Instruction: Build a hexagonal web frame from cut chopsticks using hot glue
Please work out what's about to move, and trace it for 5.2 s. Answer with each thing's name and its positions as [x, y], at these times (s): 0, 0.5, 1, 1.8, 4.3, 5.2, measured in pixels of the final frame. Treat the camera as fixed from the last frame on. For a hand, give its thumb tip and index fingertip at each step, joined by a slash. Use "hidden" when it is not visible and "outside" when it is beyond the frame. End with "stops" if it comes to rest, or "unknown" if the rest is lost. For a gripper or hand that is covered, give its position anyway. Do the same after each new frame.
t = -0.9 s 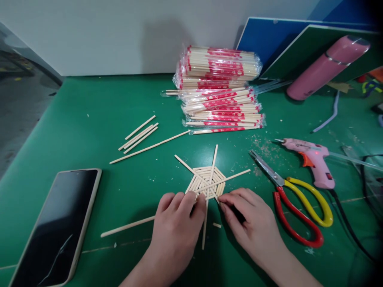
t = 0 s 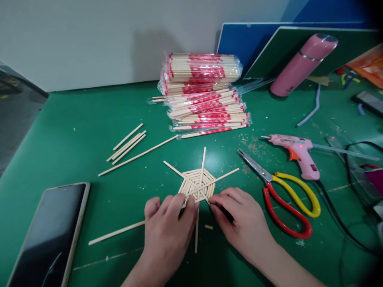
long wooden chopstick: [144, 222] [143, 225] [141, 228] [142, 224] [120, 226] [148, 214]
red and yellow handled scissors: [275, 187] [275, 187] [275, 187] [275, 187] [241, 215] [235, 218]
left hand: [193, 204]/[195, 202] [194, 204]/[195, 203] [194, 203]/[195, 204] [195, 204]/[195, 200] [172, 193]/[182, 199] [184, 197]/[189, 209]
right hand: [216, 206]/[209, 204] [216, 206]/[209, 204] [216, 205]/[208, 203] [215, 206]/[209, 205] [239, 251]/[237, 199] [230, 256]/[231, 211]

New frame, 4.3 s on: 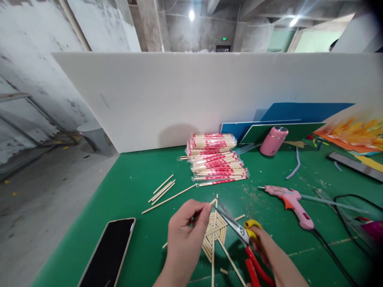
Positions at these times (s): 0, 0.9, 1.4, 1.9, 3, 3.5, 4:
long wooden chopstick: [190, 222] [197, 223] [198, 226] [196, 228] [189, 248] [180, 247] [204, 239]
red and yellow handled scissors: [247, 241] [242, 243] [246, 247] [244, 250] [254, 253] [249, 252] [248, 251]
left hand: [210, 209]/[213, 214] [213, 216]/[215, 224] [216, 220]/[221, 229] [217, 222]/[221, 233] [229, 239]/[240, 246] [221, 230]/[228, 240] [221, 229]/[228, 239]
right hand: [250, 275]/[244, 230] [243, 275]/[240, 239] [240, 264]/[242, 245] [242, 266]/[241, 251] [249, 265]/[250, 234] [245, 275]/[246, 252] [247, 267]/[248, 256]

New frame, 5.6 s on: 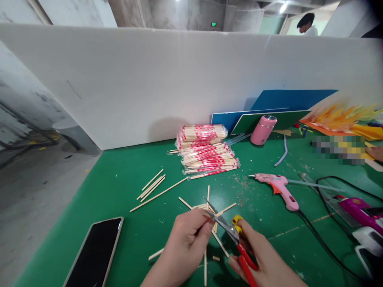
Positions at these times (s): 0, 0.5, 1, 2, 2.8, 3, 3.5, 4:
long wooden chopstick: [163, 251] [158, 254] [193, 236] [160, 253] [170, 244] [166, 251] [158, 256] [210, 224]
right hand: [232, 259]/[228, 234] [234, 263]/[230, 241] [233, 256]/[232, 242] [229, 257]/[228, 232] [228, 256]/[227, 235] [229, 258]/[226, 231] [231, 268]/[228, 228] [231, 263]/[226, 237]

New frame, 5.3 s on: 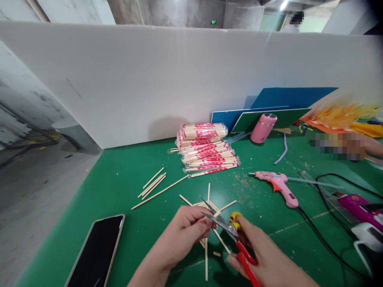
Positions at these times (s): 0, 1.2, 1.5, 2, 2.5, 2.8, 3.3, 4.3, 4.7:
long wooden chopstick: [213, 217] [157, 252] [160, 250] [162, 244] [187, 220] [193, 232] [187, 230] [181, 218] [184, 217]
red and yellow handled scissors: [237, 238] [236, 236] [237, 239] [235, 236] [234, 239] [247, 244] [234, 236] [228, 228] [230, 228]
left hand: [214, 220]/[222, 230] [214, 216]/[218, 231] [215, 217]/[220, 233] [214, 216]/[220, 228] [234, 216]/[227, 237] [249, 228]/[243, 253] [233, 208]/[229, 230] [221, 196]/[218, 215] [221, 197]/[220, 217]
right hand: [230, 258]/[228, 233] [230, 258]/[229, 234] [231, 259]/[228, 238] [231, 252]/[229, 232] [233, 255]/[237, 228] [240, 256]/[243, 234] [236, 254]/[236, 239] [228, 242]/[230, 232] [233, 238]/[231, 232]

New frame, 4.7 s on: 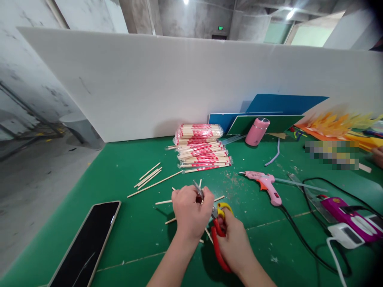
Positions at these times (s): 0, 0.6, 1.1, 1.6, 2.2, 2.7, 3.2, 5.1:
long wooden chopstick: [171, 202] [164, 202] [136, 217] [159, 221] [129, 220] [138, 221] [151, 213] [151, 213]
red and yellow handled scissors: [216, 221] [220, 221] [242, 198] stops
short chopstick piece: hidden hidden hidden hidden [224, 206] [217, 217] [209, 219] [202, 225]
left hand: [205, 188]/[203, 206] [190, 177]/[192, 186] [180, 208]/[178, 212] [197, 242]/[193, 254] [171, 209]/[174, 202] [177, 183]/[175, 185] [198, 223]/[201, 219] [198, 231]/[203, 230]
right hand: [216, 228]/[215, 223] [222, 226]/[224, 221] [246, 205]/[249, 193] [206, 248]/[201, 250] [227, 209]/[227, 211] [221, 216]/[221, 222] [213, 219]/[214, 225] unknown

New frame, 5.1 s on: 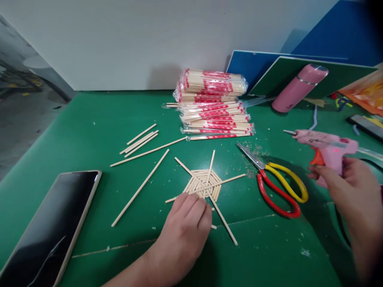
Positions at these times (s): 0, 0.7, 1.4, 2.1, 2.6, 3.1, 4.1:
pink hot glue gun: hidden [260, 198] [257, 206] stops
left hand: [208, 219]/[213, 214] [209, 236]/[216, 223] [211, 236]/[211, 230] [210, 235]/[212, 230] [208, 234]/[211, 231] [207, 236]/[210, 234] [205, 231]/[208, 236]

